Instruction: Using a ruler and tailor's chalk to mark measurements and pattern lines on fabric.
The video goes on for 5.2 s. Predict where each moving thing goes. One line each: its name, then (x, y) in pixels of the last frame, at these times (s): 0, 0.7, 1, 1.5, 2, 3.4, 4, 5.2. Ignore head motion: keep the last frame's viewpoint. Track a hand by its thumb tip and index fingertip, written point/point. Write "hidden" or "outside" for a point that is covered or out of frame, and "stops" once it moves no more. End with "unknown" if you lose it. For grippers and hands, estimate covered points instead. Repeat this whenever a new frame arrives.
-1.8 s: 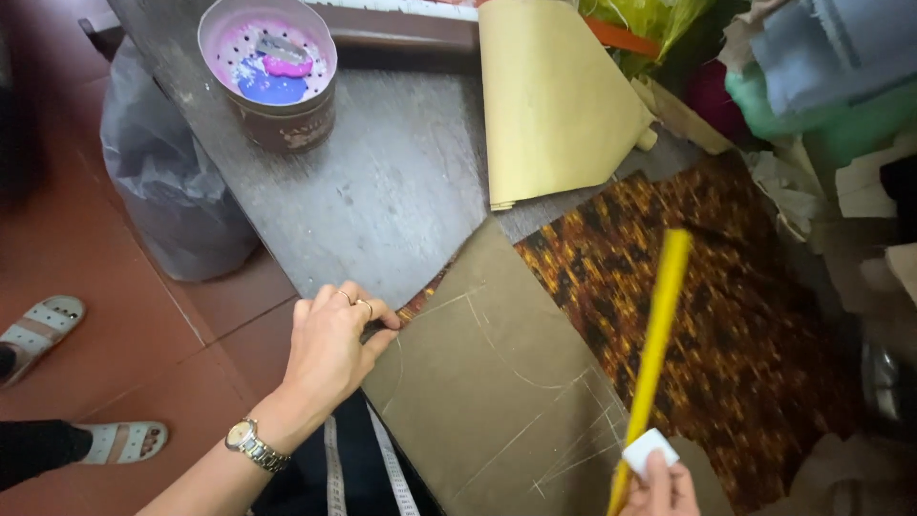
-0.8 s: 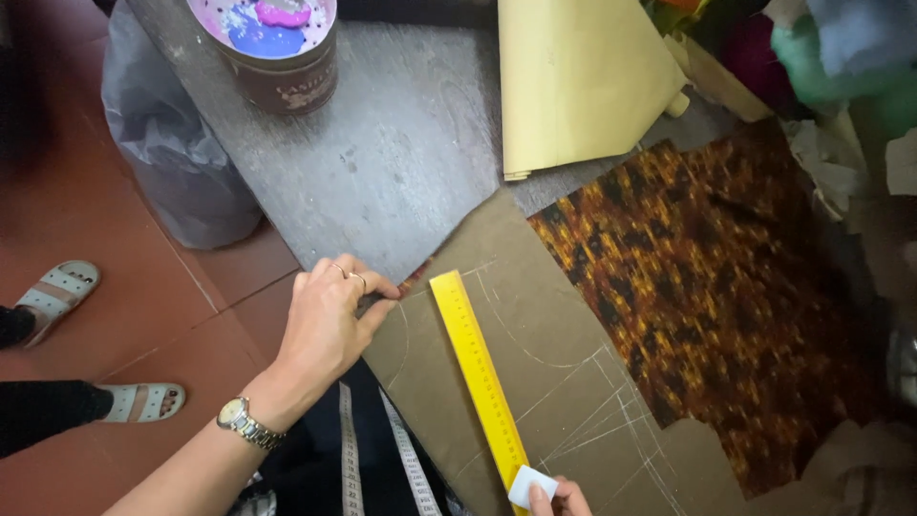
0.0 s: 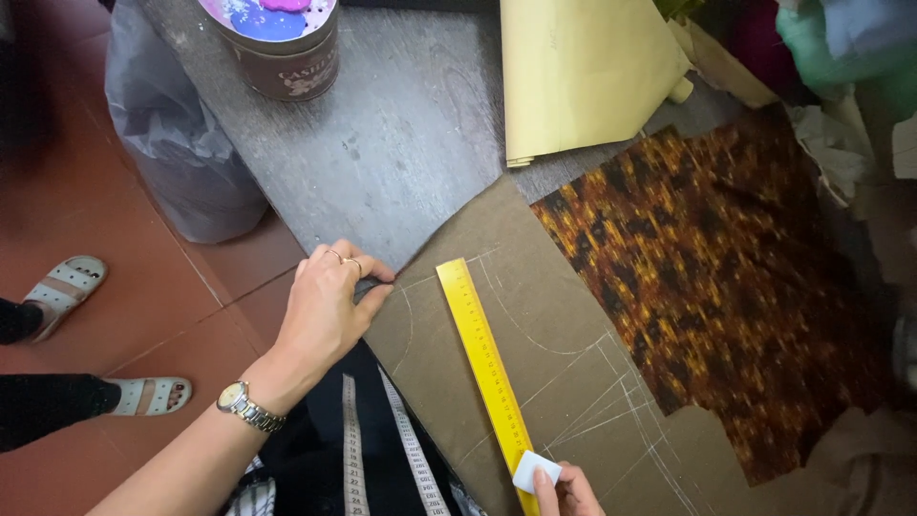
yellow ruler: (490, 387) (488, 387) (478, 393) (460, 398) (433, 389) (445, 398) (445, 397) (455, 399)
white tailor's chalk: (536, 472) (532, 470) (531, 479) (516, 488) (495, 485) (496, 254) (463, 234) (400, 275)
left hand: (390, 290)/(390, 280) (396, 297)/(397, 291) (397, 296)/(397, 290) (375, 284)/(372, 267) (418, 352)/(429, 354) (426, 351)/(436, 375) (429, 349)/(437, 371) (431, 348)/(440, 378)
right hand: (529, 471)/(536, 475) (532, 473)/(535, 480) (531, 478)/(534, 487) (518, 483)/(522, 492) (497, 483)/(500, 487) (496, 257)/(499, 255) (464, 238)/(465, 237) (407, 274)/(409, 275)

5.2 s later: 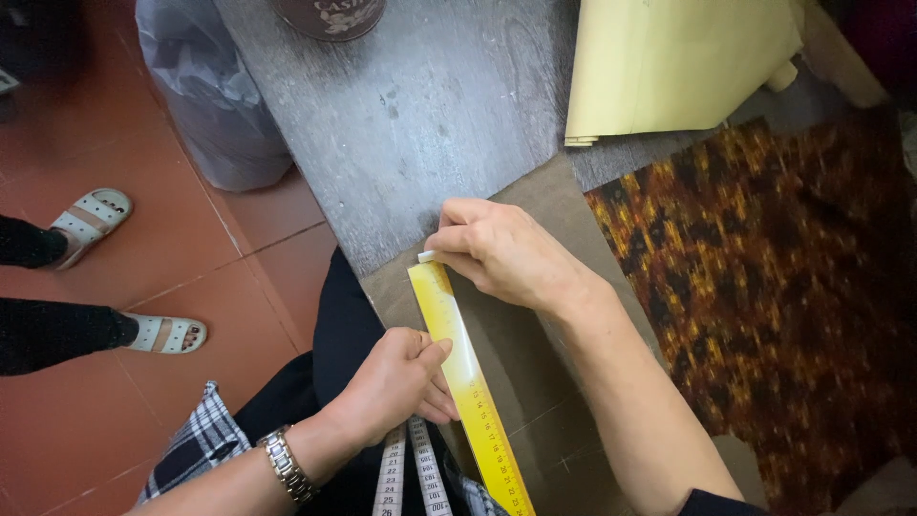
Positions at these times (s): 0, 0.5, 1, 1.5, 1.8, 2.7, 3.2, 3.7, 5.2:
yellow ruler: (473, 401) (474, 400) (533, 379) (552, 367) (556, 367) (560, 368) (561, 368) (563, 368) (574, 373)
white tailor's chalk: (428, 257) (477, 245) (602, 208) (601, 181) (598, 188) (599, 196) (562, 217) (556, 212) (559, 226)
left hand: (453, 341)/(459, 376) (452, 343)/(456, 380) (522, 320)/(521, 339) (538, 308)/(539, 336) (544, 310)/(543, 335) (542, 313)/(543, 342) stops
right hand: (436, 257)/(439, 258) (486, 251)/(485, 249) (611, 214)/(607, 209) (607, 186)/(604, 179) (601, 192)/(600, 185) (601, 199)/(600, 194) (568, 217)/(563, 214) (563, 211)/(560, 208) (578, 222)/(584, 232)

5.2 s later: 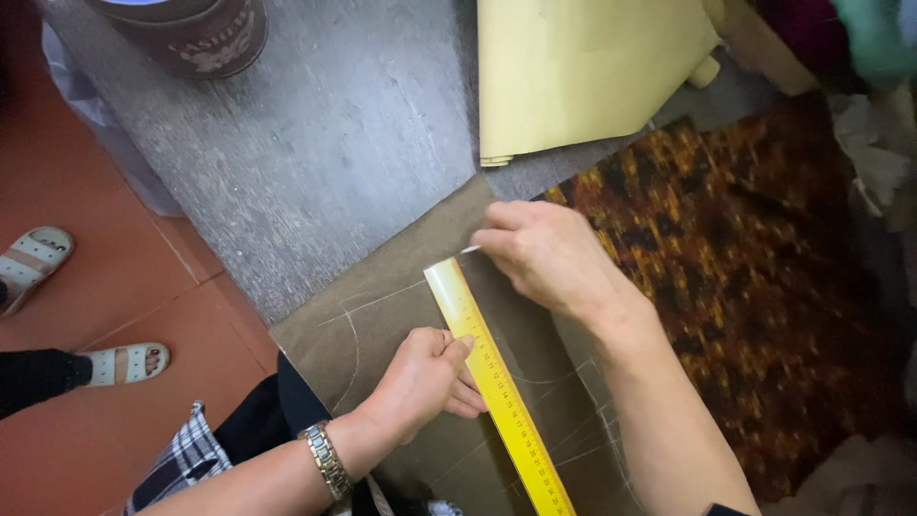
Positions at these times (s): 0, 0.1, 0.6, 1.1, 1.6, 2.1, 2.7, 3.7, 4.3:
yellow ruler: (503, 398) (500, 399) (326, 366) (256, 394) (216, 386) (226, 380) (222, 375) (225, 373) (245, 365)
white tailor's chalk: (471, 249) (501, 251) (525, 473) (444, 407) (499, 299) (490, 288) stops
left hand: (473, 336)/(478, 367) (468, 341)/(471, 372) (196, 320)/(245, 334) (197, 375)/(187, 355) (258, 355)/(242, 363) (260, 352)/(246, 359) (255, 349)/(241, 358) (256, 350)/(229, 345) (286, 374)/(287, 330)
right hand: (490, 244)/(498, 254) (510, 255)/(518, 259) (525, 475)/(509, 469) (440, 416)/(450, 417) (500, 305)/(498, 293) (486, 297)/(483, 279) stops

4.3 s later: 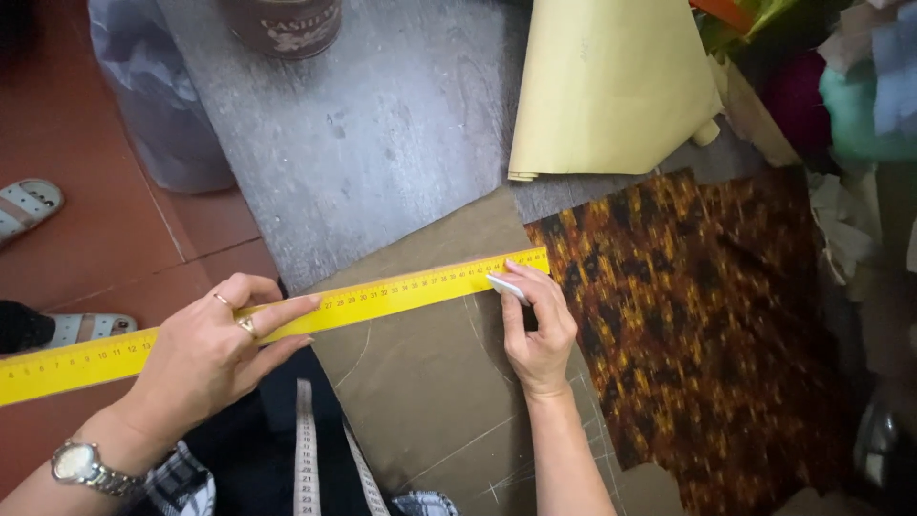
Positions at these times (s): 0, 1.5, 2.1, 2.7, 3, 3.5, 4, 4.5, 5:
yellow ruler: (272, 321) (267, 320) (267, 319) (268, 318) (272, 317) (264, 318) (266, 323) (258, 324) (252, 323)
white tailor's chalk: (506, 287) (504, 280) (505, 281) (506, 281) (506, 281) (503, 279) (501, 279) (484, 247) (355, 270)
left hand: (305, 339)/(313, 297) (308, 334)/(318, 295) (309, 334)/(318, 293) (307, 336)/(319, 294) (307, 337)/(319, 293) (311, 333)/(317, 296) (442, 342)/(456, 295) (432, 351)/(454, 321) (430, 340)/(445, 319)
right hand: (501, 291)/(502, 275) (504, 287)/(503, 274) (502, 288)/(503, 272) (503, 288)/(504, 271) (500, 288)/(502, 270) (499, 286)/(500, 269) (505, 281)/(502, 273) (491, 247)/(485, 243) (365, 272)/(378, 277)

